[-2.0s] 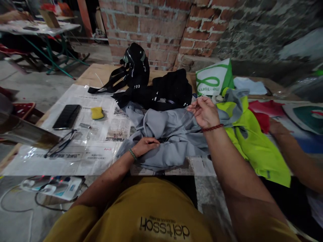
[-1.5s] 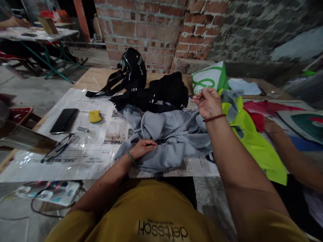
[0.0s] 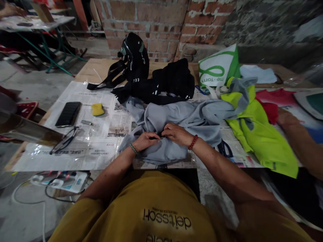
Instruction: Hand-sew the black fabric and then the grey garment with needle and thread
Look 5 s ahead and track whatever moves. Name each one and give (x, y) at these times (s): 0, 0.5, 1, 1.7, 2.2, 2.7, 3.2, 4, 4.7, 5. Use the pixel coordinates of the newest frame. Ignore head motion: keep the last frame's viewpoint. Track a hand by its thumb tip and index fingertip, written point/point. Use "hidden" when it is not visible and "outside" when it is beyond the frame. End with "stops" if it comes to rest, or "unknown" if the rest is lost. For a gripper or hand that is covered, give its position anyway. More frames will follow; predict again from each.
sewing needle with thread: (162, 134) (161, 138) (163, 137) (161, 135) (161, 134) (160, 134) (160, 133) (177, 121) (208, 100) (225, 87)
left hand: (160, 142)/(160, 141) (160, 141)/(160, 141) (162, 142)/(162, 141) (161, 139)/(162, 140) (157, 135)/(156, 135) (158, 137)/(156, 137) stops
right hand: (166, 134)/(161, 137) (166, 137)/(160, 140) (165, 133)/(163, 128) (159, 131)/(161, 135) (164, 133)/(159, 128) (159, 139)/(157, 139) (163, 133)/(161, 134) (179, 114)/(180, 117) (209, 93)/(211, 97) (226, 82)/(231, 85)

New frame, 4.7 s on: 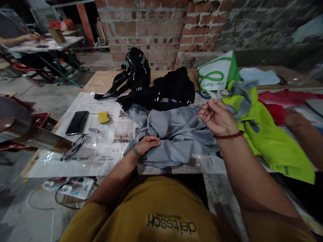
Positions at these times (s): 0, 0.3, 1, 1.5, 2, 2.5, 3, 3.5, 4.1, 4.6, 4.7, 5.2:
grey garment: (172, 134) (172, 134) (172, 133) (176, 132) stops
sewing needle with thread: (207, 106) (222, 93) (219, 97) hidden hidden hidden hidden (206, 126) (193, 139) (181, 151) (176, 148) (171, 147)
left hand: (162, 143)/(159, 144) (161, 143)/(159, 144) (161, 143)/(159, 143) (164, 146)/(164, 146) (145, 145)/(146, 145) (153, 134)/(157, 134) (169, 142)/(170, 142) (168, 143)/(170, 143) (167, 143)/(169, 143) (167, 143)/(169, 143) stops
right hand: (207, 99)/(209, 103) (222, 88)/(228, 91) (221, 93)/(223, 95) (181, 134)/(179, 134) (188, 133)/(185, 132) (188, 133)/(185, 133) (188, 133)/(186, 133) (208, 125)/(207, 124) (261, 170)/(266, 174) (183, 151)/(183, 152) (175, 150)/(176, 151) (171, 147)/(172, 150)

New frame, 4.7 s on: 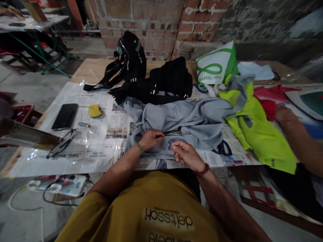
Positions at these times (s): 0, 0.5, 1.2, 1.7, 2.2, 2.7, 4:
sewing needle with thread: (172, 143) (167, 143) (167, 142) (167, 143) (173, 139) (166, 136) (176, 127)
right hand: (171, 145)/(172, 146) (167, 143)/(167, 145) (168, 143)/(168, 145) (168, 143)/(170, 141) (173, 139)/(175, 140) (167, 136)/(166, 140) (175, 123)/(177, 124)

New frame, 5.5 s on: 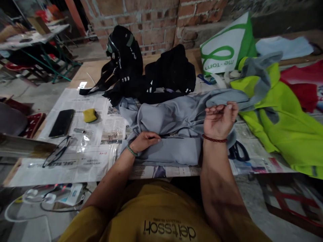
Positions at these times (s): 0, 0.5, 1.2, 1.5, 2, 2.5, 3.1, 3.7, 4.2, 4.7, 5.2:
sewing needle with thread: (226, 106) (230, 107) (178, 116) (164, 133) (160, 138) (160, 137) (160, 137) (160, 134) (161, 139) (162, 130) (160, 132)
right hand: (228, 105)/(229, 104) (234, 107)/(232, 106) (182, 117)/(177, 115) (167, 132)/(163, 134) (164, 138)/(160, 140) (163, 138)/(160, 140) (162, 133)/(160, 129) (161, 132)/(161, 126) (162, 133)/(160, 124) (165, 128)/(161, 123) (159, 139)/(158, 137)

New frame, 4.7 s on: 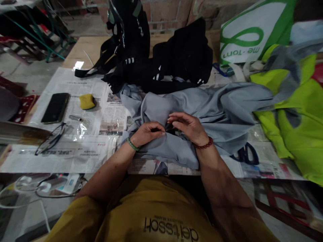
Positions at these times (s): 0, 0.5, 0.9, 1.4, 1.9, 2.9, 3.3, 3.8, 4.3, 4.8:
grey garment: (183, 123) (183, 122) (183, 122) (182, 122) (182, 122) (177, 127) (176, 129) (177, 124) (180, 122) (181, 121)
sewing needle with thread: (169, 125) (167, 127) (165, 129) (165, 128) (187, 116) (303, 83) (322, 79) (170, 152) (159, 141) (158, 140)
left hand: (166, 134)/(165, 133) (167, 131)/(165, 132) (166, 131)/(164, 132) (165, 130)/(163, 131) (165, 130)/(163, 132) (162, 133)/(160, 133) (161, 136)/(161, 135) (153, 142)/(159, 140) (154, 138)/(155, 137) (155, 138)/(156, 138)
right hand: (173, 124)/(169, 117) (164, 136)/(164, 133) (165, 131)/(166, 132) (167, 126)/(168, 127) (192, 109)/(191, 111) (313, 80)/(313, 82) outside (172, 153)/(170, 150) (162, 146)/(158, 147) (161, 144)/(157, 146)

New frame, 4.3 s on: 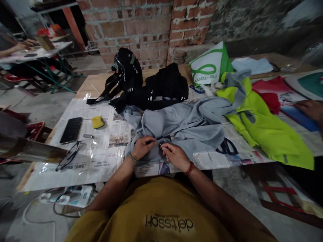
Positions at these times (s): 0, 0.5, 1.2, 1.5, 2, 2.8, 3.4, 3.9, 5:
sewing needle with thread: (160, 145) (159, 144) (160, 144) (160, 142) (160, 141) (160, 139) (167, 131) (168, 123) (188, 91)
right hand: (163, 147)/(160, 150) (162, 146)/(159, 148) (162, 146)/(161, 150) (163, 146)/(160, 147) (164, 142)/(162, 141) (161, 138)/(160, 140) (167, 125)/(169, 128) (165, 120)/(168, 120) (188, 90)/(188, 89)

